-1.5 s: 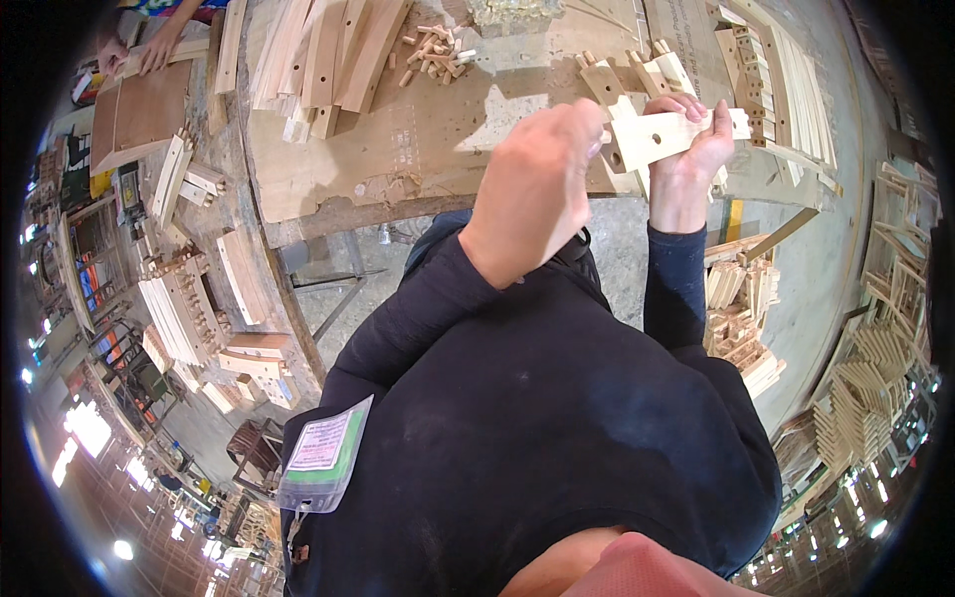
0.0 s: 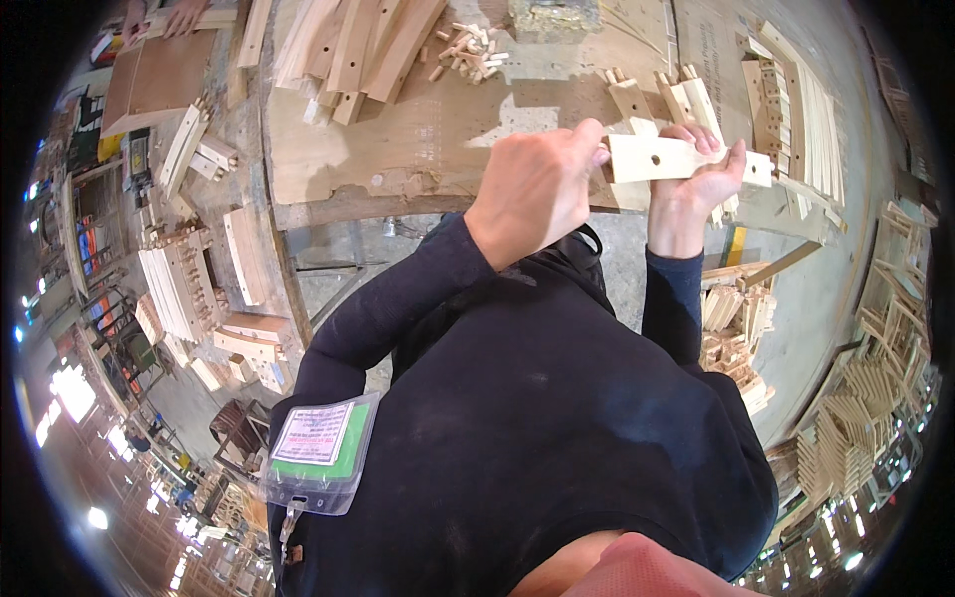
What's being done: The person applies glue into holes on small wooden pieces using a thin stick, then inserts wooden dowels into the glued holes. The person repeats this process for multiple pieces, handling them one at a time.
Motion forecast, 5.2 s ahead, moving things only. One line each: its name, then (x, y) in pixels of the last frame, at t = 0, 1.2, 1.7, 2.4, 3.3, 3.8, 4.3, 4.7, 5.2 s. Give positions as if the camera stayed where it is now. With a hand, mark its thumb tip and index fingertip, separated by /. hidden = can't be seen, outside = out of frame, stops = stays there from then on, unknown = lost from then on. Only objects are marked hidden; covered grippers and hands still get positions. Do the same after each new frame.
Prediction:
curved wooden piece with holes: (686, 160) (666, 153) (666, 147) (670, 147) (668, 134) (673, 142) (700, 120) (690, 143) (690, 143)
curved wooden piece with holes: (406, 45) (406, 45) (406, 45) (406, 45) (406, 45) (406, 45) (415, 21) (471, 51) (590, 100)
small wooden dowel: hidden hidden (587, 144) hidden (587, 120) (584, 127) (685, 64) hidden hidden
small wooden dowel: hidden hidden hidden hidden (588, 149) (592, 156) (699, 69) hidden hidden
left hand: (595, 160)/(586, 155) (468, 78)/(457, 70) (574, 160)/(577, 141) (571, 167)/(584, 138) (573, 163)/(576, 144) (579, 167)/(595, 152) (406, 65)/(396, 50) (497, 125)/(473, 109) (474, 74)/(465, 56)
right hand: (740, 143)/(716, 150) (712, 142)/(693, 145) (708, 127)/(689, 133) (722, 128)/(700, 136) (713, 126)/(694, 128) (730, 129)/(704, 131) (678, 124)/(714, 120) (584, 109)/(599, 82) (577, 135)/(594, 99)

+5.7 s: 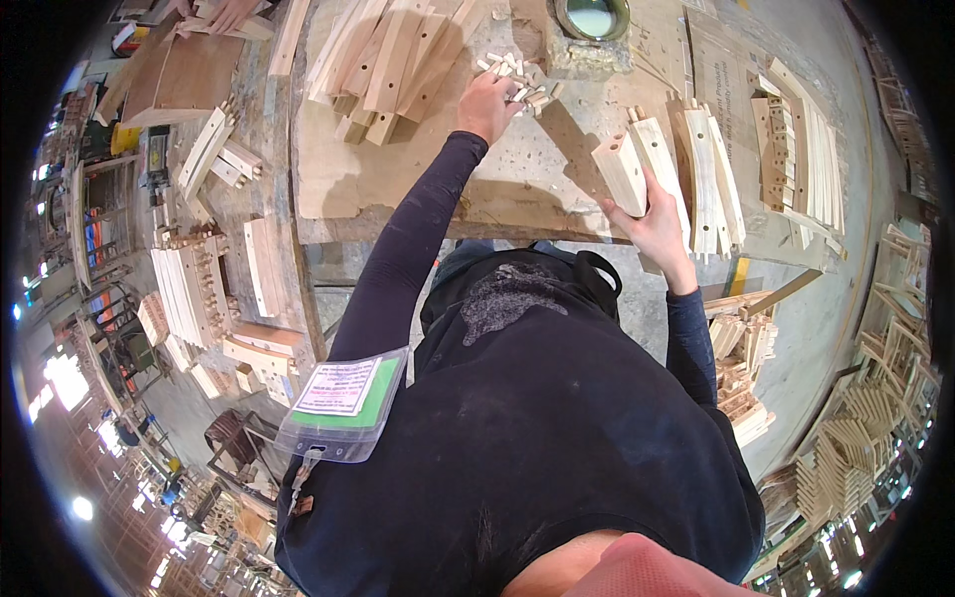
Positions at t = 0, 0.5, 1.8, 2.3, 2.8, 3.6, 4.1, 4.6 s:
curved wooden piece with holes: (621, 175) (618, 189) (620, 215) (625, 224) (625, 236) (630, 245) (632, 264) (635, 272)
small wooden dowel: hidden hidden (521, 184) (585, 201) (593, 224) (583, 226) (588, 240) (591, 255)
small wooden dowel: hidden hidden hidden hidden hidden (566, 187) (600, 229) hidden
left hand: (520, 108)/(513, 93) (521, 109)/(527, 87) (516, 152)/(525, 178) (576, 199)/(577, 195) (580, 219)/(589, 216) (554, 201)/(572, 178) (559, 234)/(598, 226) (562, 247)/(597, 240)
right hand: (607, 202)/(623, 174) (608, 212)/(624, 182) (591, 240)/(604, 206) (601, 252)/(614, 210) (605, 258)/(619, 223) (613, 254)/(629, 224) (610, 270)/(623, 241) (609, 280)/(617, 241)

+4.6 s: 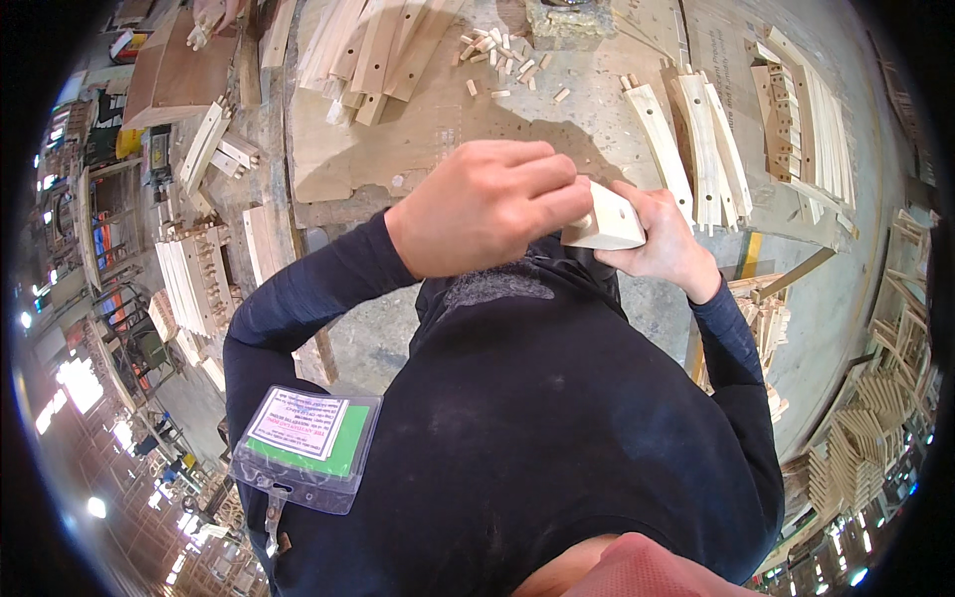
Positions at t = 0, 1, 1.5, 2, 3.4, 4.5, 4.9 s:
curved wooden piece with holes: (609, 218) (727, 174) (700, 169) (709, 166) (699, 161) (720, 155) (599, 57)
left hand: (541, 206)/(575, 195) (512, 65)/(507, 55) (640, 169)/(645, 152) (637, 165)/(642, 146) (634, 163)/(647, 146) (640, 160)/(651, 142) (556, 139)/(520, 61)
right hand: (601, 248)/(607, 205) (774, 154)/(762, 171) (744, 145)/(736, 168) (762, 144)/(749, 166) (745, 145)/(733, 164) (766, 142)/(752, 157) (542, 63)/(551, 39)

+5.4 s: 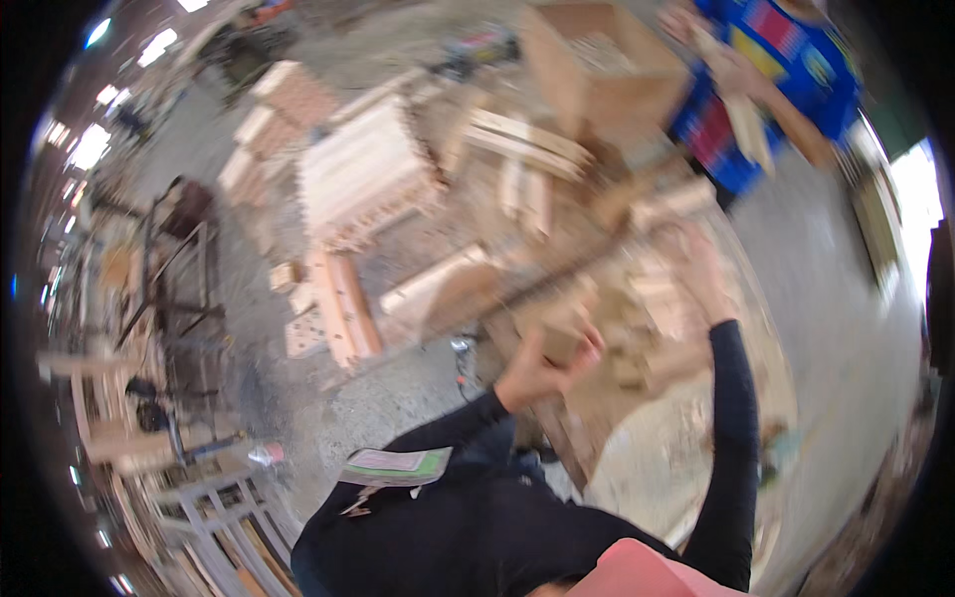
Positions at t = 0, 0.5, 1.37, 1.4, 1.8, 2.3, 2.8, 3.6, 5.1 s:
curved wooden piece with holes: (564, 343) (569, 301) (542, 325) (550, 349) (563, 360) (587, 373) (525, 160) (486, 172) hidden
long dark wooden bar: (637, 190) (646, 195) (666, 415) (658, 433) outside (684, 477) (729, 425) (576, 233) outside
left hand: (597, 356)/(597, 343) (580, 323)/(580, 310) (569, 371)/(569, 361) (572, 380)/(572, 371) (578, 382)/(576, 376) (589, 396)/(593, 378) (539, 140)/(521, 141) (501, 157)/(460, 127) (646, 539)/(653, 537)
right hand: (671, 243)/(673, 223) (661, 178)/(653, 169) (649, 470)/(673, 451) (640, 486)/(666, 466) (686, 589)/(734, 563) (612, 523)/(660, 499) (681, 494)/(704, 479) (567, 251)/(568, 248) outside

